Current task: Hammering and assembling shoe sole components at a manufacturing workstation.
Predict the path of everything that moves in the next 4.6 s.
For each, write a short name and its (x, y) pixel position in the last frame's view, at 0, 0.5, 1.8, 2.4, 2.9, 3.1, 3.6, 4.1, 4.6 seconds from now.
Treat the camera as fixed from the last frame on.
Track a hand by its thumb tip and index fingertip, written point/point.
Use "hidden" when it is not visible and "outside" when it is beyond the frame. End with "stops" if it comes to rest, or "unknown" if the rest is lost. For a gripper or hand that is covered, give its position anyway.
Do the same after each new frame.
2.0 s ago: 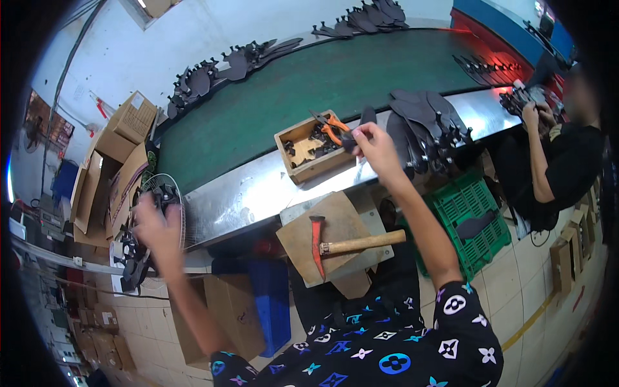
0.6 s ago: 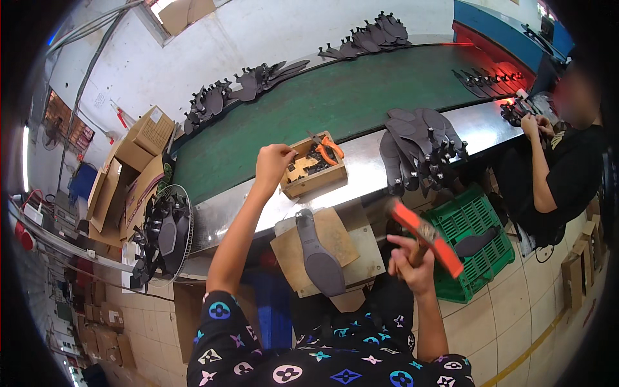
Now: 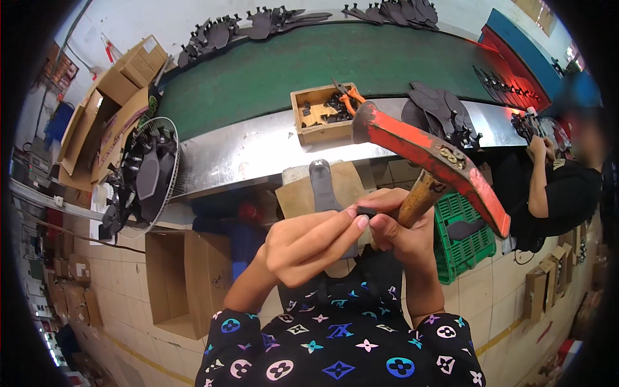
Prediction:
red-headed hammer with wooden handle: (426, 186) (348, 142) (394, 213) (385, 185) (343, 211) stops
dark heeled shoe sole: (326, 195) (334, 216) (340, 221) (347, 241) (353, 313) (357, 323) (338, 272) (136, 136) hidden
small black heel tip: (366, 211) (329, 164) (326, 176) (332, 198) (352, 272) (359, 282) (290, 229) hidden hidden
left hand: (345, 227)/(359, 220) (329, 176)/(322, 163) (331, 195)/(295, 148) (329, 207)/(329, 197) (354, 286)/(367, 298) (358, 296)/(371, 310) (300, 240)/(301, 240) (119, 149)/(106, 161) (349, 123)/(333, 90)
right hand: (370, 224)/(364, 204) (338, 168)/(336, 158) (365, 215)/(364, 196) (380, 198)/(380, 182) (365, 263)/(343, 267) (374, 275)/(346, 281) (359, 251)/(352, 221) (464, 166)/(468, 161) (370, 81)/(362, 81)

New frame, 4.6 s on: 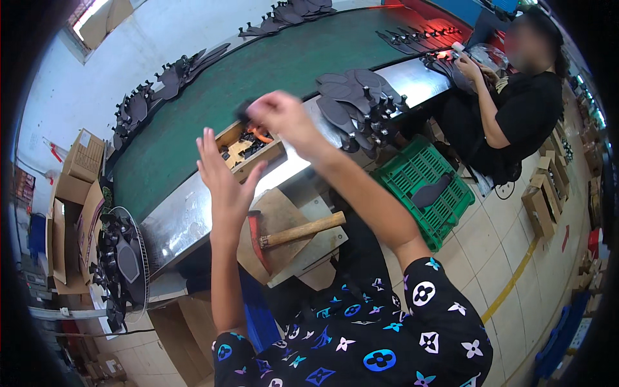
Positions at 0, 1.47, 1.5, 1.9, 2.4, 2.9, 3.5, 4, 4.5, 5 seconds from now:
red-headed hammer with wooden handle: (282, 236) (344, 169) (336, 170) (332, 187) (282, 169) (263, 203) (274, 205) (305, 183) (283, 199) (280, 235)
dark heeled shoe sole: (250, 113) (279, 257) (279, 257) (279, 257) (280, 248) (288, 248) (288, 247) (288, 247) (318, 292) (329, 331)
small black heel tip: hidden (274, 193) (277, 199) (286, 224) (269, 207) hidden hidden (259, 206) (289, 253) (292, 292)
left hand: (251, 155)/(221, 134) (256, 206)/(256, 193) (260, 223)/(260, 206) (272, 241)/(260, 224) (254, 211)/(243, 203) (262, 213)/(255, 204) (257, 214)/(255, 201) (269, 220)/(232, 193) (290, 270)/(291, 259) (298, 305)/(317, 311)
right hand: (253, 107)/(250, 108) (314, 208)/(305, 194) (303, 214)/(294, 197) (283, 238)/(279, 219) (273, 214)/(274, 208) (271, 204)/(259, 196) (290, 227)/(283, 210) (302, 224)/(298, 195) (303, 213)/(290, 191) (287, 287)/(282, 302)

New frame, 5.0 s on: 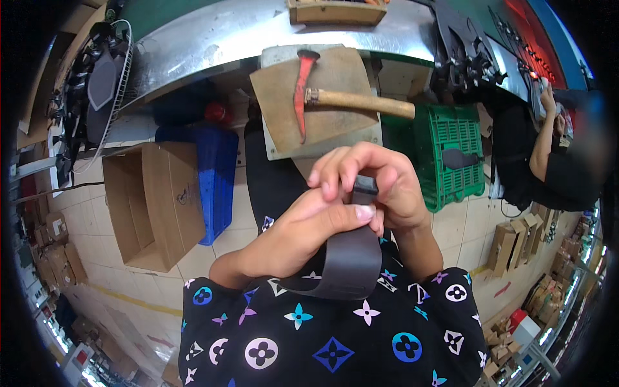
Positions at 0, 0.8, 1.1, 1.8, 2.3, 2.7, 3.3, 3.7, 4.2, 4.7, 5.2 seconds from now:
red-headed hammer with wooden handle: (334, 99) (334, 99) (334, 99) (334, 99) (406, 164) (408, 148) (446, 104) (353, 38) (328, 56) (376, 70) (386, 70)
dark heeled shoe sole: (350, 252) (61, 66) (49, 87) (111, 76) stops
dark heeled shoe sole: hidden hidden (484, 41) hidden (338, 98) (332, 90) (332, 90) (322, 120) (327, 127) stops
small black heel tip: (365, 184) (35, 134) hidden hidden hidden hidden hidden hidden hidden hidden hidden
small black heel tip: hidden hidden hidden hidden hidden hidden (379, 81) (328, 52) (324, 57) (320, 62) (320, 62)
left hand: (364, 206)/(377, 224) (38, 112)/(43, 113) unknown
right hand: (391, 174)/(333, 192) (477, 79)/(479, 79) (471, 33)/(476, 35) (409, 5)/outside (403, 176)/(404, 179) (401, 148)/(397, 145) (388, 87)/(388, 61) (343, 53)/(342, 43) (332, 66)/(328, 51) (372, 88)/(375, 77) (384, 88)/(384, 75)

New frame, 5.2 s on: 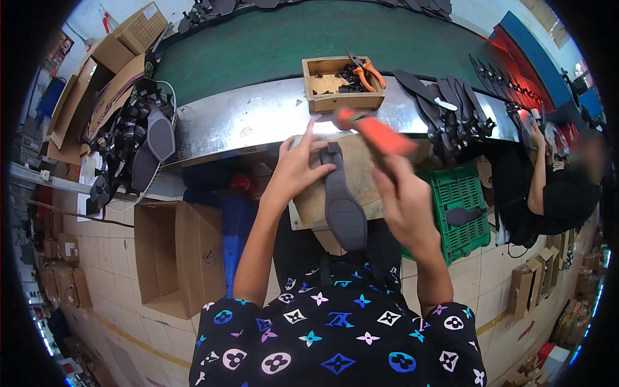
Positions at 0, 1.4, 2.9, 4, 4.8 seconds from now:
red-headed hammer with wooden handle: (382, 155) (336, 198) (400, 142) (340, 200) (340, 200)
dark heeled shoe sole: (341, 199) (335, 318) (346, 192) (356, 319) (357, 191)
small black heel tip: (333, 148) (379, 288) (324, 147) (374, 276) (319, 123)
left hand: (332, 166)/(316, 118) (363, 309)/(374, 308) (326, 167)/(318, 139) (359, 293)/(371, 301) (338, 137)/(334, 128)
right hand: (380, 171)/(380, 159) (384, 307)/(368, 281) (393, 177)/(400, 181) (378, 282)/(360, 262) (423, 234)/(420, 214)

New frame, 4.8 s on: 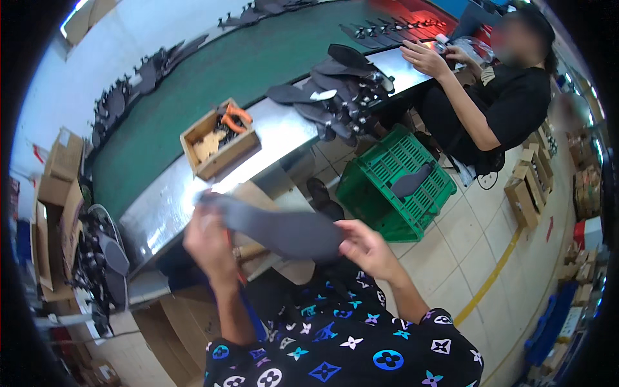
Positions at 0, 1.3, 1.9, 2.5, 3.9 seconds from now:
red-headed hammer with wooden handle: (248, 252) (248, 252) (306, 216) (367, 206) (273, 188)
dark heeled shoe sole: (276, 229) (134, 206) stops
dark heeled shoe sole: hidden (235, 101) (246, 247) (243, 239) (243, 239)
left hand: (214, 207)/(211, 199) (213, 212)/(164, 177) (218, 228)/(228, 224) (217, 143)/(216, 141) (247, 249)/(229, 238)
right hand: (341, 245)/(333, 225) (254, 130)/(238, 134) (318, 237)/(323, 212) (347, 215)/(344, 211) (250, 240)/(248, 229)

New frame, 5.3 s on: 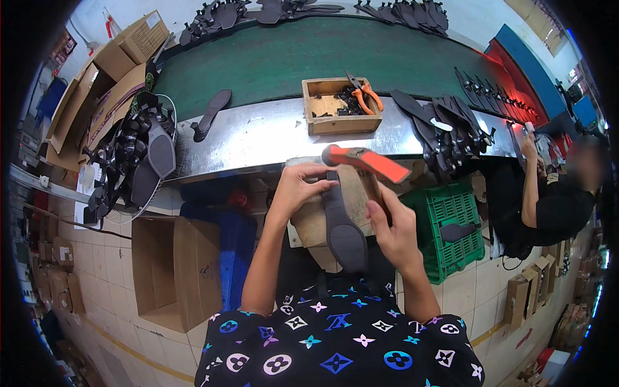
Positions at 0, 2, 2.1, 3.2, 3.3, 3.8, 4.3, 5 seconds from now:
red-headed hammer with wooden handle: (369, 174) (347, 210) (347, 210) (347, 210) (347, 210) (342, 209) (415, 260) (453, 175)
dark heeled shoe sole: (341, 221) (367, 320) (367, 319) (211, 118) (216, 114) stops
dark heeled shoe sole: hidden hidden hidden (470, 118) (473, 114) (297, 204) (328, 215) (328, 215)
small black heel tip: (332, 175) (383, 286) (380, 284) hidden hidden hidden hidden hidden
left hand: (331, 184)/(333, 171) (375, 295)/(385, 304) (375, 294)/(384, 306) (209, 143)/(188, 134) (244, 139)/(219, 114) (283, 175)/(257, 147) (330, 114)/(327, 100) (374, 139)/(380, 128)
right hand: (366, 205)/(368, 184) (404, 271)/(370, 287) (401, 274)/(365, 285) (478, 123)/(481, 126) (465, 112)/(462, 115) (350, 224)/(361, 185) (403, 268)/(401, 269) (421, 186)/(415, 174)

